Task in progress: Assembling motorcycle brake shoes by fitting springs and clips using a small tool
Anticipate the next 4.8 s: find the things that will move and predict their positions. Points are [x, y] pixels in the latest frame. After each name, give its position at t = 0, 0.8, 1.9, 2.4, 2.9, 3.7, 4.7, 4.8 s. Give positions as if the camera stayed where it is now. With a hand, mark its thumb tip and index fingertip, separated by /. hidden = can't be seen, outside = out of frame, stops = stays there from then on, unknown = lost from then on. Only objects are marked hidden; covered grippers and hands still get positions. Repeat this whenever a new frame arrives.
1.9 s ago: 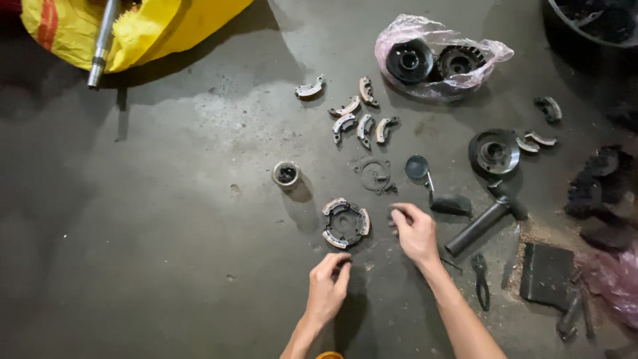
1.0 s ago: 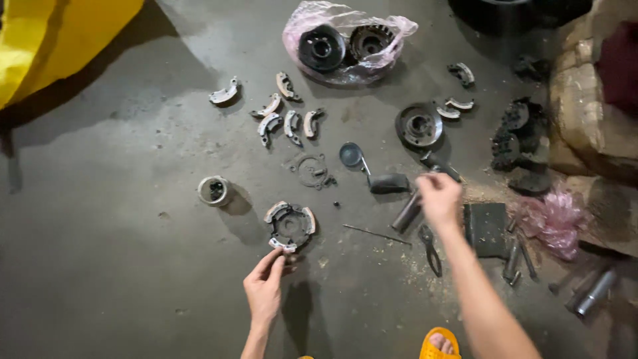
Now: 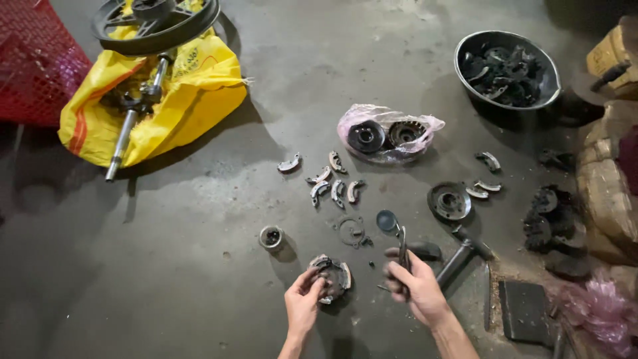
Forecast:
black-handled pliers: [404, 257] [353, 305] [356, 307] [355, 305] [365, 279] [369, 285] [352, 306] [351, 305]
small dark coil spring: [321, 274] [325, 273] [337, 285] [340, 283] [316, 267] [321, 271] [337, 289] [337, 288]
left hand: [319, 282]/[318, 269] [318, 277]/[322, 268] [331, 297]/[337, 280] [336, 293]/[340, 281] [313, 273]/[315, 266] [316, 274]/[316, 267] [333, 296]/[337, 283] [331, 297]/[337, 284]
right hand: [392, 266]/[387, 253] [352, 316]/[356, 325] [357, 317]/[362, 326] [354, 325]/[353, 328] [356, 289]/[358, 291] [363, 296]/[359, 300] [355, 317]/[365, 329] [355, 317]/[365, 328]

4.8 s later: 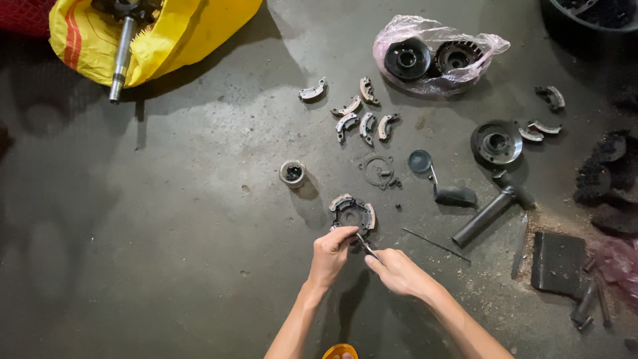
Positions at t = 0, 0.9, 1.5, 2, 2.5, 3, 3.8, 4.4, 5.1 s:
small dark coil spring: [356, 233] [361, 227] [363, 231] [364, 233] [364, 229] [340, 227] [337, 222] [347, 232] [353, 232]
left hand: [349, 241]/[355, 229] [357, 236]/[361, 222] [359, 238]/[367, 231] [356, 236]/[368, 232] [359, 232]/[368, 227] [341, 230]/[340, 226] [333, 224]/[331, 215] [346, 235]/[351, 231] [348, 237]/[358, 231]
right hand: [372, 261]/[383, 272] [374, 258]/[382, 271] [369, 257]/[378, 280] [372, 263]/[376, 280] [370, 258]/[372, 277] [367, 264]/[372, 277] [358, 256]/[367, 271] [364, 258]/[376, 273] [361, 270]/[373, 279]

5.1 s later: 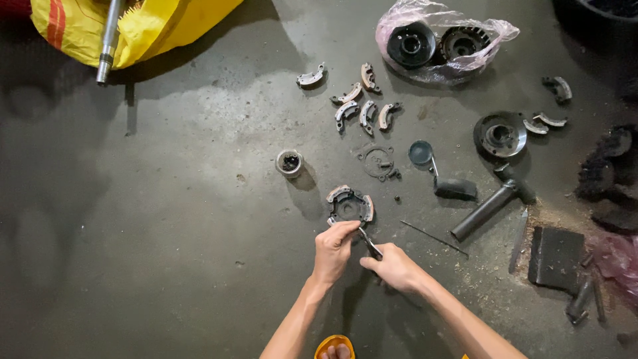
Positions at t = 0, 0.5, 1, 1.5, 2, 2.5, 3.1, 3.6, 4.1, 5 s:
black-handled pliers: [372, 247] [373, 249] [400, 179] [383, 188] [366, 225] [358, 238] stops
small dark coil spring: [357, 227] [358, 229] [313, 213] [303, 207] stops
small dark coil spring: [393, 173] [393, 173] [376, 184] [359, 196] [338, 207] [338, 212] [341, 223] [348, 220] [348, 220] [330, 206]
left hand: [351, 232]/[362, 227] [354, 237]/[359, 226] [313, 214]/[310, 210] [357, 210]/[356, 193] [332, 210]/[331, 202] [336, 216]/[334, 205] [338, 231]/[340, 219] [344, 224]/[351, 219] [343, 222]/[351, 220] [331, 210]/[333, 203]
right hand: [363, 265]/[375, 275] [369, 260]/[374, 273] [404, 191]/[399, 182] [367, 202]/[368, 197] [361, 225]/[363, 247] [360, 246]/[368, 262] [364, 252]/[363, 255] [360, 255]/[364, 266] [363, 253]/[368, 266] [355, 248]/[361, 269]

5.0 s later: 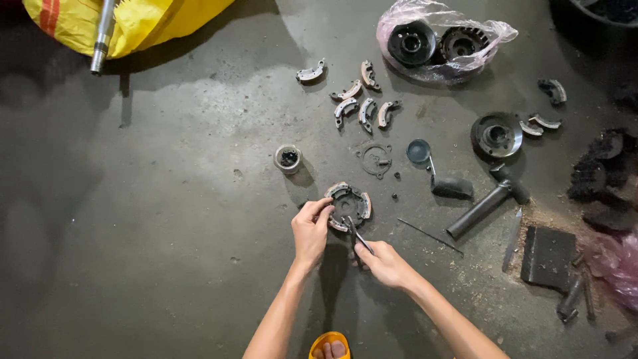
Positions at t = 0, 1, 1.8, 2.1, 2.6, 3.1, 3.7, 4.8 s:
black-handled pliers: [359, 237] [359, 239] [362, 241] [362, 244] [366, 235] [385, 160] [385, 158] [349, 229]
small dark coil spring: [330, 203] [342, 214] [348, 221] [349, 221] [341, 211] [289, 199] stops
small dark coil spring: [384, 162] [384, 162] [384, 162] [384, 162] [384, 162] [380, 162] [376, 162] [329, 202]
left hand: [331, 208]/[332, 201] [339, 221]/[337, 208] [346, 224]/[350, 219] [345, 223]/[352, 220] [337, 214]/[344, 209] [293, 199]/[289, 195] [354, 211]/[356, 207] [328, 204]/[325, 196]
right hand: [355, 246]/[360, 267] [360, 248]/[369, 267] [357, 256]/[364, 267] [358, 259]/[363, 264] [368, 244]/[369, 255] [382, 173]/[386, 164] [385, 170]/[386, 163] [351, 237]/[351, 254]

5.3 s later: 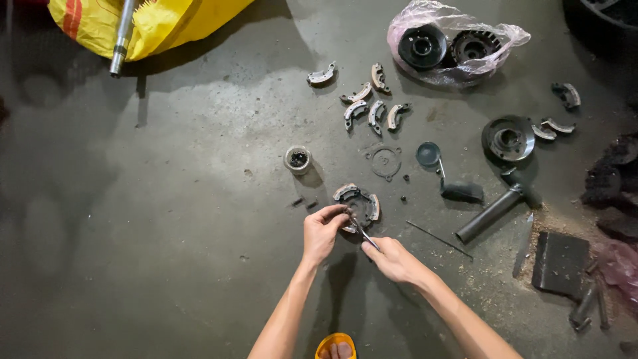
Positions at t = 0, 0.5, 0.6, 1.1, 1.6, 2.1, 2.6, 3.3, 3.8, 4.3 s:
small dark coil spring: [349, 212] [350, 217] [350, 217] [352, 214] [353, 212] [336, 209] [342, 211] [353, 222] [357, 221] [358, 220]
left hand: [347, 216]/[346, 207] [346, 220]/[353, 215] [346, 221]/[353, 214] [346, 218]/[354, 213] [348, 214]/[356, 211] [339, 216]/[338, 207] [339, 215]/[338, 206] [348, 225]/[356, 221] [355, 225]/[360, 221] [353, 224]/[362, 221]
right hand: [368, 245]/[377, 261] [369, 243]/[375, 261] [368, 244]/[377, 259] [359, 246]/[362, 257] [362, 244]/[365, 258] [370, 246]/[373, 265] [365, 248]/[372, 267] [369, 249]/[377, 267] [364, 259]/[374, 265] [371, 249]/[377, 263]

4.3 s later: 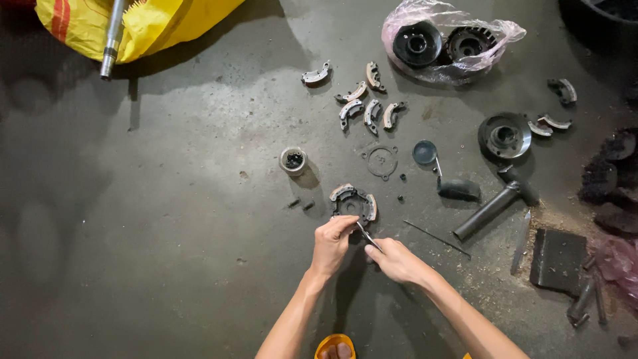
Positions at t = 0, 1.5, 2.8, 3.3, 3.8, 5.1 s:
black-handled pliers: [370, 239] [378, 223] [381, 215] [374, 232] [382, 237] [371, 217]
small dark coil spring: [308, 205] [308, 205] [308, 205] [313, 207] [342, 232] hidden
small dark coil spring: [356, 220] [361, 232] hidden hidden hidden hidden
left hand: [351, 224]/[360, 220] [359, 238]/[357, 231] [336, 224]/[340, 220] [318, 213]/[315, 198] [343, 238]/[347, 230] [352, 222]/[351, 224]
right hand: [370, 248]/[376, 262] [368, 235]/[369, 235] [379, 218]/[379, 224] [374, 243]/[370, 239] [369, 246]/[367, 236] [369, 224]/[375, 231]

